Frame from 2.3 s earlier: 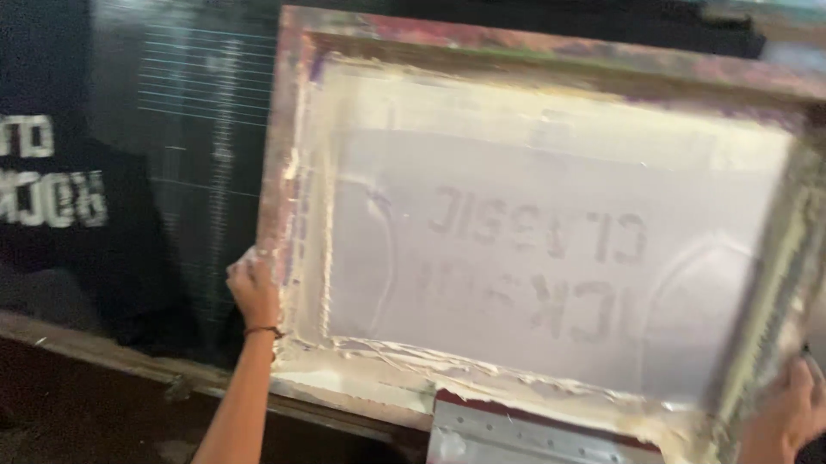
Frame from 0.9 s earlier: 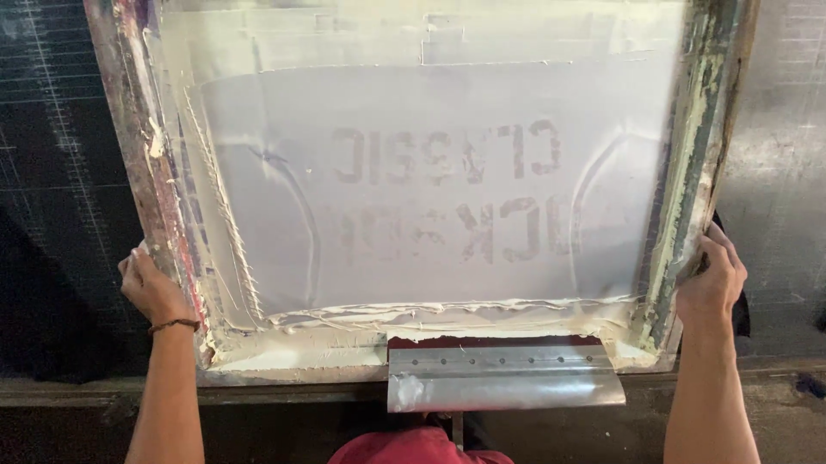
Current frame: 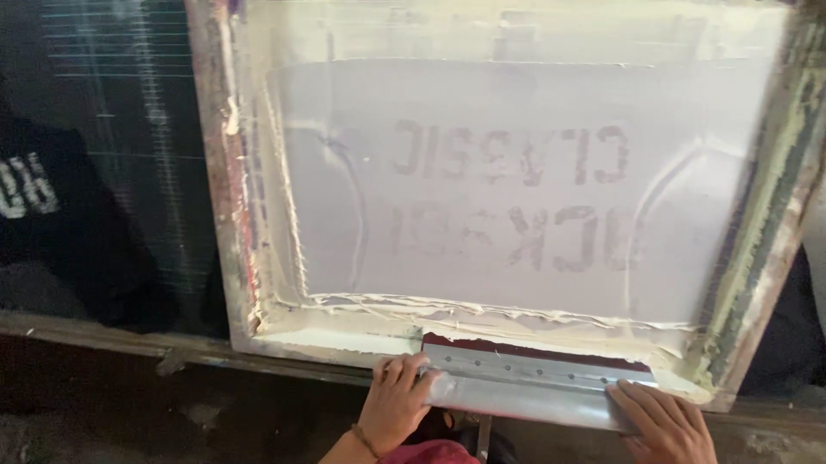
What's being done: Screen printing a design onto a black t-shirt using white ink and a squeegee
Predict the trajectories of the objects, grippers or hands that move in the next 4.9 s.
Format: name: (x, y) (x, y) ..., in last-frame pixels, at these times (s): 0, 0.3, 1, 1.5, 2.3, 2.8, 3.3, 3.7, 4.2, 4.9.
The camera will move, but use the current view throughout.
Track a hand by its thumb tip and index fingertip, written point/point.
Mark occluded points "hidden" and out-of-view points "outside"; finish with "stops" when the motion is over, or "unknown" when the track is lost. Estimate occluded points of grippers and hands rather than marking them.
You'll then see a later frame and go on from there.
aluminium squeegee with red blade: (532, 384) (546, 364) (419, 291) (464, 354) (535, 320) (739, 281) (734, 297) (717, 302) (686, 309) (632, 300)
left hand: (428, 407)/(435, 374) (448, 356)/(436, 332) (317, 296)/(306, 280) (369, 347)/(358, 327) (366, 317)/(347, 288) (404, 345)/(400, 314) (420, 361)/(421, 333) (419, 360)/(421, 334) (413, 359)/(416, 334) (405, 357)/(409, 334)
right hand: (631, 436)/(615, 388) (624, 385)/(657, 386) (505, 312)/(524, 305) (550, 375)/(558, 364) (603, 374)/(623, 367) (662, 375)/(667, 385) (668, 387)/(669, 403) (642, 376)/(648, 383) (624, 375)/(629, 387) (580, 369)/(580, 382)

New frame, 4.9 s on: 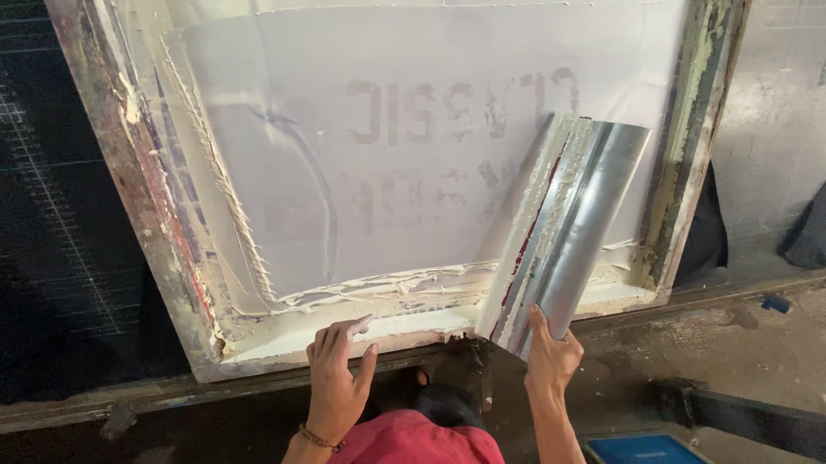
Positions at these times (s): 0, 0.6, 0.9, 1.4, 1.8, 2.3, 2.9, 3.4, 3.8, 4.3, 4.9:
aluminium squeegee with red blade: (561, 235) (542, 231) (612, 219) (611, 225) (585, 225) (555, 231) (569, 242) (553, 240) (560, 176) (459, 288) (473, 259)
left hand: (373, 347)/(371, 321) (371, 348)/(367, 323) (371, 346)/(369, 322) (386, 346)/(384, 322) (380, 349)/(378, 324) (369, 353)/(367, 328) (358, 354)/(356, 329) (356, 356)/(353, 330) (343, 341)/(339, 318) (387, 297)/(379, 263) (388, 281)/(377, 263)
right hand: (535, 308)/(535, 319) (511, 304)/(511, 317) (567, 301)/(578, 306) (575, 297)/(575, 312) (555, 297)/(554, 314) (521, 303)/(524, 315) (516, 316)/(512, 331) (503, 316)/(505, 323) (506, 281)/(509, 284) (527, 296)/(535, 284) (540, 264)/(558, 250)

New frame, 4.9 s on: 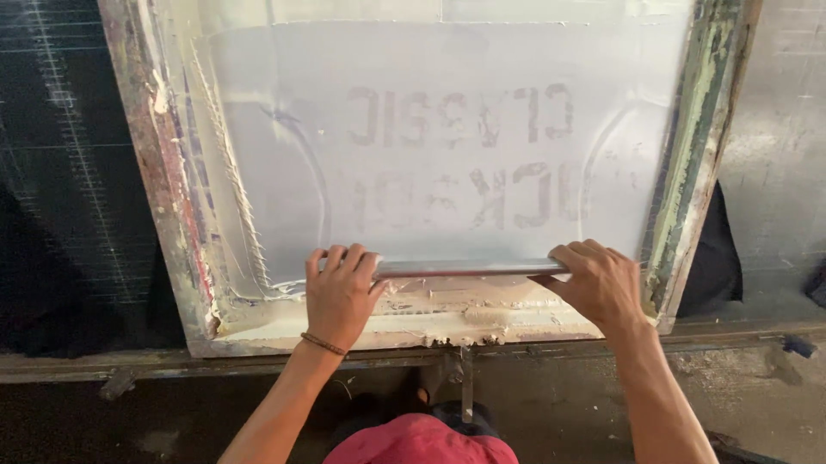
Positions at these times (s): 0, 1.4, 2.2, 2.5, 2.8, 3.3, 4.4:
aluminium squeegee with red blade: (467, 268) (409, 281) (346, 299) (352, 301) (361, 291) (330, 40) (308, 30)
left hand: (383, 284)/(373, 265) (327, 298)/(316, 277) (267, 314)/(248, 303) (272, 313)/(255, 302) (271, 304)/(259, 280) (215, 63)/(174, 32) (183, 83)/(148, 64)
right hand: (537, 280)/(555, 266) (474, 296)/(500, 280) (416, 310)/(439, 295) (421, 313)/(440, 297) (429, 303)/(449, 282) (428, 39)/(460, 41) outside/(439, 5)

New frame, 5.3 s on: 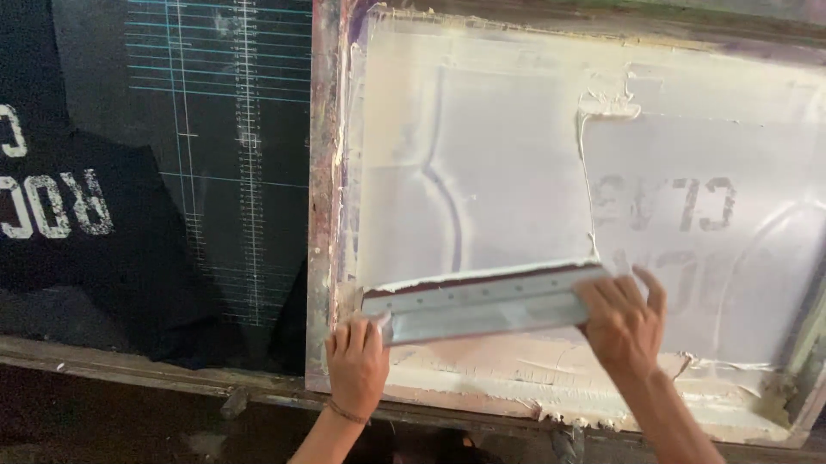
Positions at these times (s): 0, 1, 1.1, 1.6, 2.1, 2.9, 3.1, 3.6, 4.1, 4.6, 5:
aluminium squeegee with red blade: (488, 305) (517, 126) (513, 150) (501, 285) (499, 356) (533, 123) (527, 145) (512, 263) (495, 370) (586, 338) (751, 146)
left hand: (383, 327)/(372, 333) (402, 137)/(381, 122) (400, 166)/(382, 149) (397, 287)/(387, 288) (397, 353)/(395, 337) (419, 121)/(402, 116) (418, 138)/(402, 132) (411, 256)/(400, 260) (394, 358)/(393, 366) (473, 311)/(471, 307) (608, 139)/(607, 120)
right hand: (573, 297)/(580, 290) (603, 142)/(650, 134) (598, 166)/(640, 161) (590, 297)/(606, 295) (580, 366)/(595, 363) (624, 140)/(662, 134) (614, 161)/(659, 156) (605, 279)/(621, 276) (580, 379)/(588, 372) (665, 353)/(699, 347) outside

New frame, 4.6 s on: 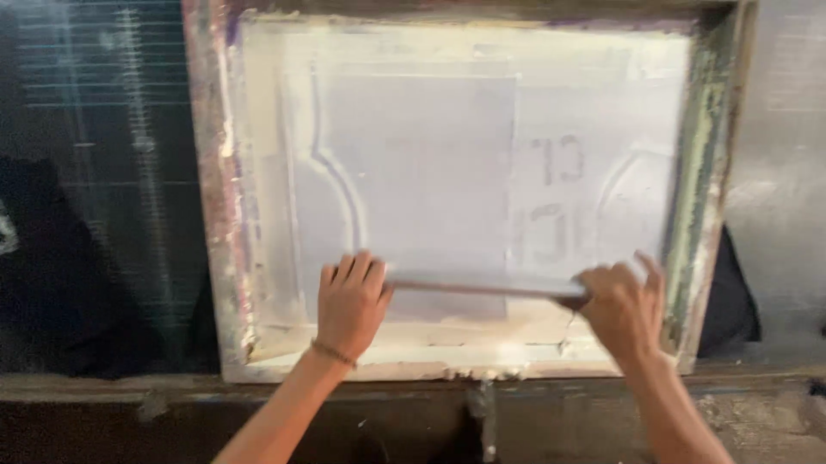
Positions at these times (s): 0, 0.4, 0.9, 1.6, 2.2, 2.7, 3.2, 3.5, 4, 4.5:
aluminium squeegee with red blade: (484, 289) (582, 114) (577, 118) (568, 221) (556, 336) (569, 163) (560, 137) (557, 179) (555, 291) (536, 349)
left hand: (386, 277)/(380, 272) (476, 120)/(467, 103) (469, 128)/(465, 109) (479, 232)/(467, 226) (461, 339)/(467, 341) (469, 179)/(462, 161) (460, 155)/(453, 133) (456, 189)/(444, 191) (454, 298)/(452, 297) (447, 362)/(445, 348)
right hand: (552, 294)/(580, 286) (646, 127)/(689, 128) (662, 117)/(679, 124) (656, 208)/(667, 220) (642, 337)/(641, 335) (653, 172)/(680, 164) (664, 135)/(672, 138) (657, 172)/(665, 177) (657, 287)/(652, 285) (639, 347)/(636, 348)

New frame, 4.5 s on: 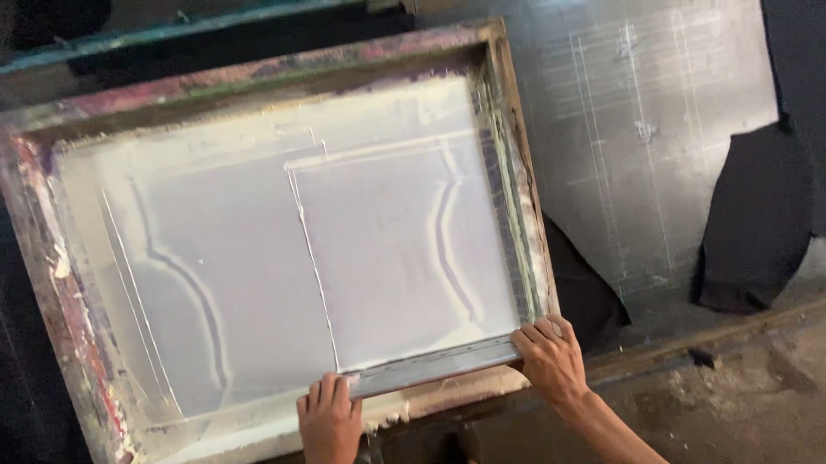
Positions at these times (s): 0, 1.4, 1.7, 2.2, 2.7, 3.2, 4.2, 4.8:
aluminium squeegee with red blade: (432, 366) (409, 206) (418, 255) (430, 328) (433, 349) (431, 344) (428, 288) (510, 223)
left hand: (357, 400)/(348, 387) (328, 238)/(313, 239) (344, 283)/(330, 285) (342, 364)/(345, 358) (358, 378)/(350, 371) (359, 371)/(349, 363) (357, 252)/(343, 223) (537, 248)/(502, 235)
right hand: (522, 342)/(519, 343) (479, 190)/(496, 187) (492, 239)/(502, 233) (507, 307)/(508, 306) (508, 330)/(510, 329) (493, 340)/(511, 332) (497, 317)/(522, 312) (524, 308)/(540, 314)

